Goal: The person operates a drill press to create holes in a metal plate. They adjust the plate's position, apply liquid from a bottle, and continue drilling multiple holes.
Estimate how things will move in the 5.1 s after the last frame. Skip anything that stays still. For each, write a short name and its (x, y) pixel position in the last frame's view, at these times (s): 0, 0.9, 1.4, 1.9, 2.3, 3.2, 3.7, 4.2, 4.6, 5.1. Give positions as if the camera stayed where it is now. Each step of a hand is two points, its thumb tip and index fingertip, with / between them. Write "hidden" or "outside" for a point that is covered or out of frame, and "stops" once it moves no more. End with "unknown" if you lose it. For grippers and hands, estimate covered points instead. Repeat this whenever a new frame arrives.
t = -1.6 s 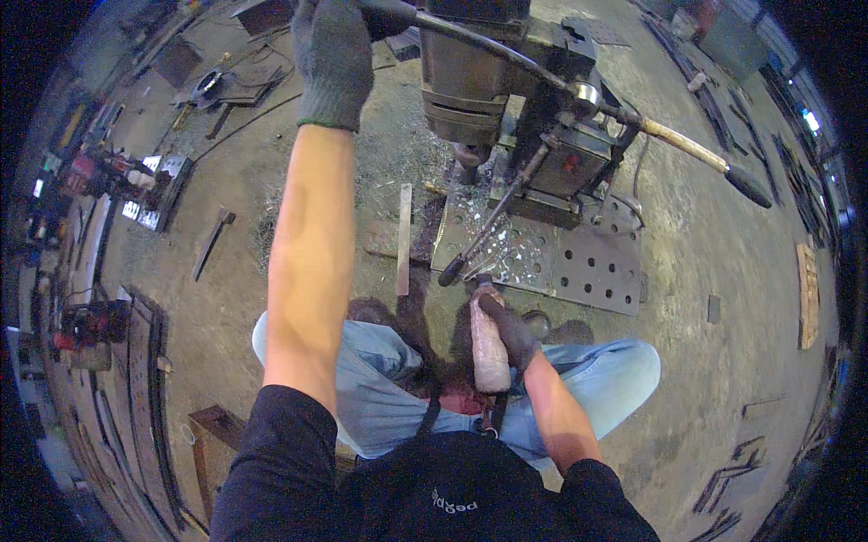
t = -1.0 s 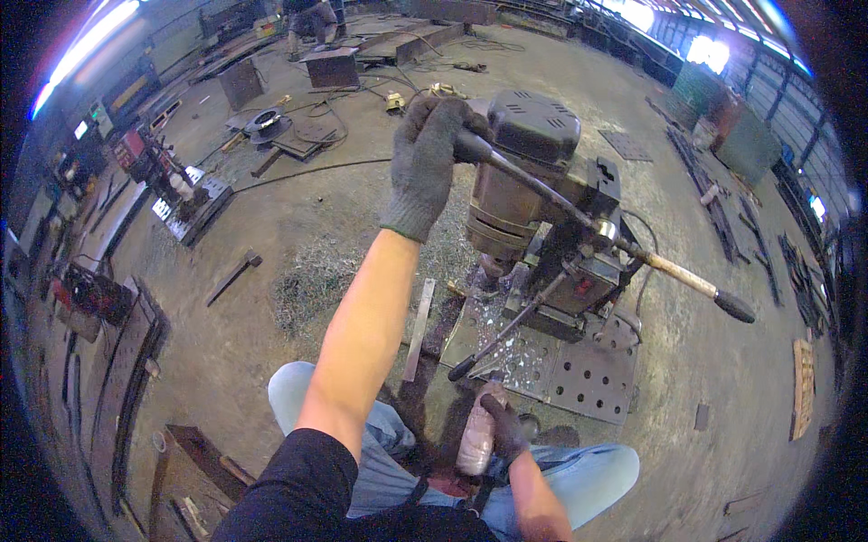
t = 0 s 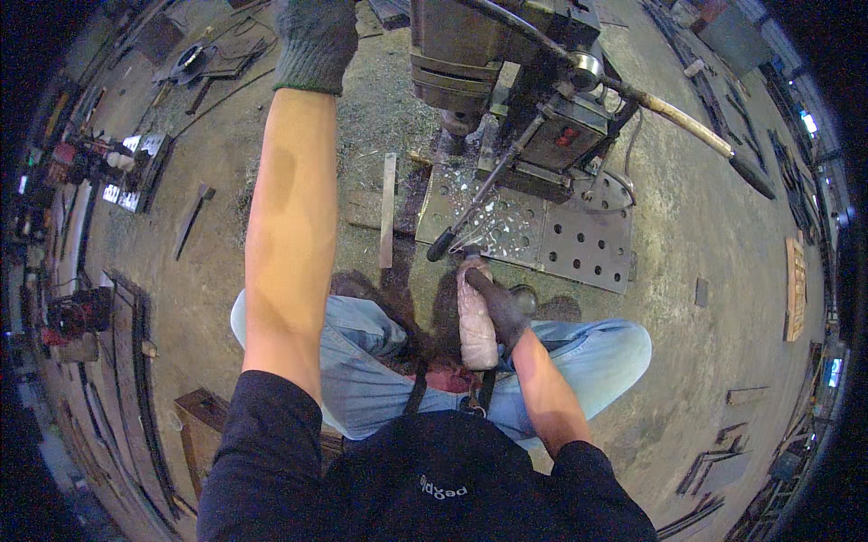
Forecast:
plastic bottle of pinkish liquid: (476, 313) (476, 314) (470, 293) (475, 313) (476, 314) (460, 308) (467, 311) stops
left hand: outside outside outside outside outside (416, 11)/outside (411, 14)/outside (420, 8)/outside (411, 11)/outside outside
right hand: (470, 274)/(461, 276) (468, 275)/(464, 274) (471, 276)/(472, 267) (470, 271)/(464, 271) (468, 273)/(468, 270) (459, 271)/(466, 254) (465, 272)/(464, 266) (466, 277)/(469, 272) (470, 275)/(470, 266) (467, 274)/(470, 274)

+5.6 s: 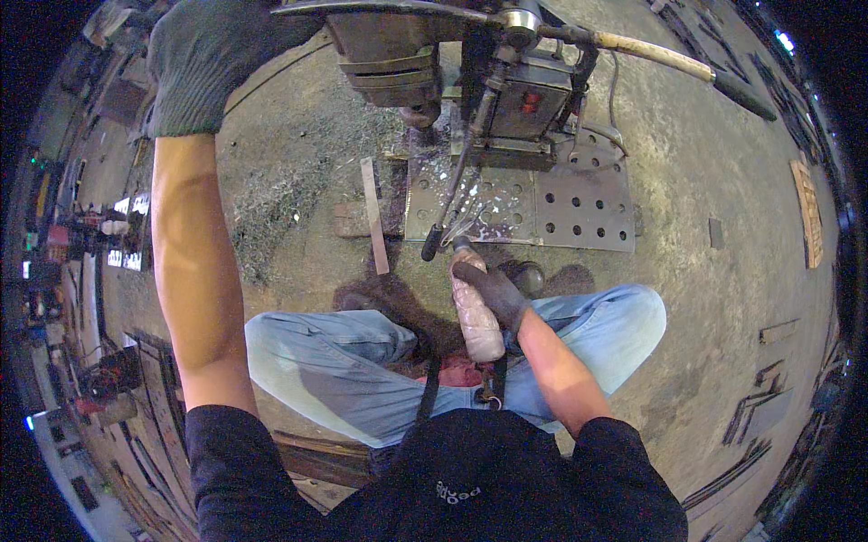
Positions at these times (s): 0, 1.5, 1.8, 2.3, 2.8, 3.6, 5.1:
left hand: (308, 8)/(257, 16) (310, 9)/(253, 17) (310, 8)/(255, 18) (307, 10)/(256, 17) (305, 10)/(253, 18) (329, 4)/(277, 10) (317, 9)/(260, 14)
right hand: (458, 269)/(458, 267) (458, 269)/(459, 264) (459, 270)/(459, 265) (458, 271)/(459, 268) (459, 269)/(461, 263) (469, 260)/(470, 250) (475, 253)/(474, 255)

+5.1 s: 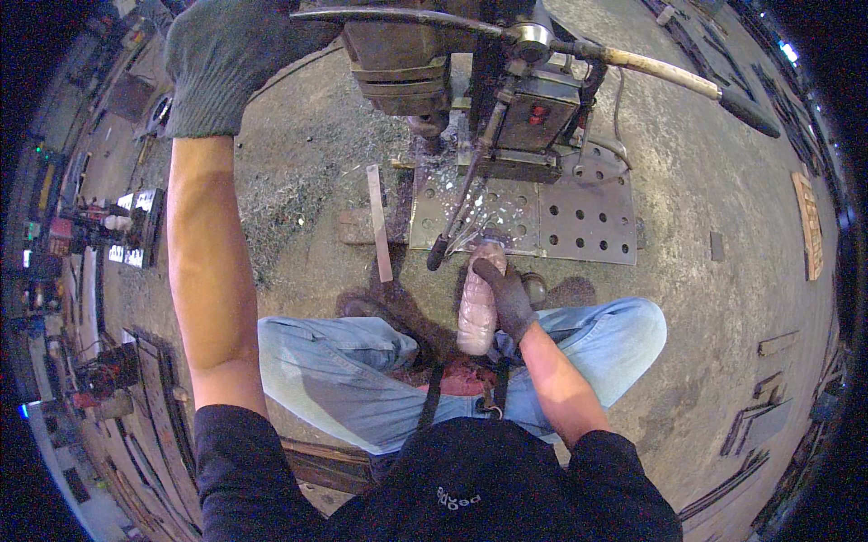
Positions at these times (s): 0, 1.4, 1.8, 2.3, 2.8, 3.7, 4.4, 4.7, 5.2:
plastic bottle of pinkish liquid: (480, 298) (478, 315) (479, 314) (480, 314) (480, 314) (476, 305) (484, 317) stops
three-spoke drill press feed handle: (532, 39) (528, 38) (533, 41) (533, 41) (532, 41) (525, 39) (508, 50) (503, 51) hidden
left hand: (333, 16)/(275, 18) (329, 19)/(273, 19) (331, 18)/(271, 21) (335, 17)/(275, 19) (336, 16)/(279, 18) (329, 5)/(273, 6) (307, 23)/(270, 10) (307, 24)/(271, 10) unknown
right hand: (480, 264)/(478, 266) (462, 279)/(465, 273) (463, 278)/(462, 276) (463, 279)/(463, 276) (463, 280)/(465, 274) (469, 276)/(475, 263) (466, 279)/(474, 283) (463, 280)/(473, 277) (464, 281)/(478, 275)

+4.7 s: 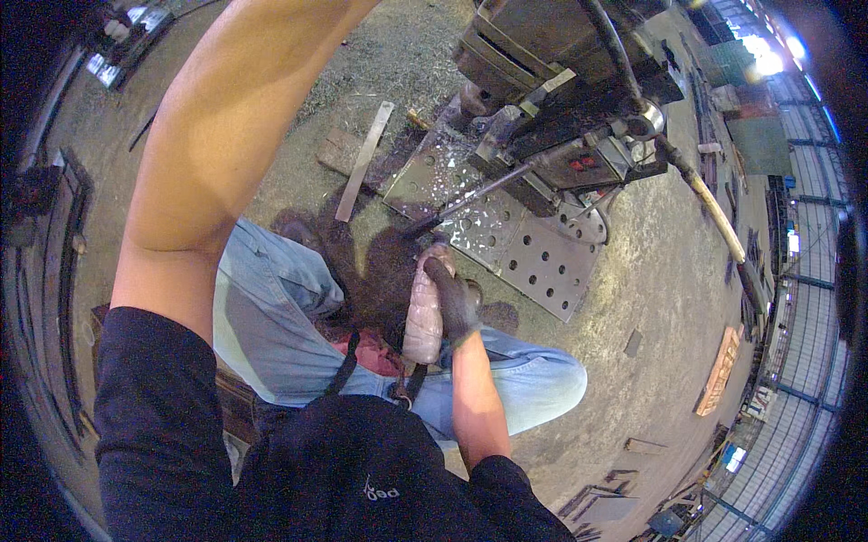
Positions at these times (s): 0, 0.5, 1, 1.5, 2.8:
right hand: (428, 261)/(432, 261) (427, 261)/(435, 261) (452, 261)/(449, 258) (430, 261)/(427, 252) (433, 261)/(428, 257)

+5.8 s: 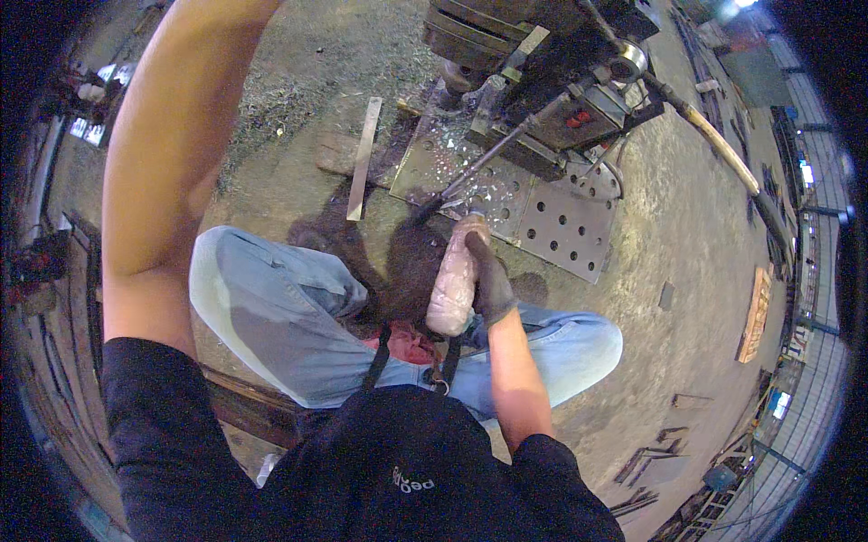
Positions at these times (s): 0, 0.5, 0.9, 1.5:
plastic bottle of pinkish liquid: (457, 275) (496, 260) (480, 258) (483, 261)
three-spoke drill press feed handle: hidden (641, 70) (588, 67) (587, 70)
right hand: (470, 237)/(456, 235) (469, 234)/(489, 224) (458, 232)/(471, 224) (466, 231)/(482, 214)

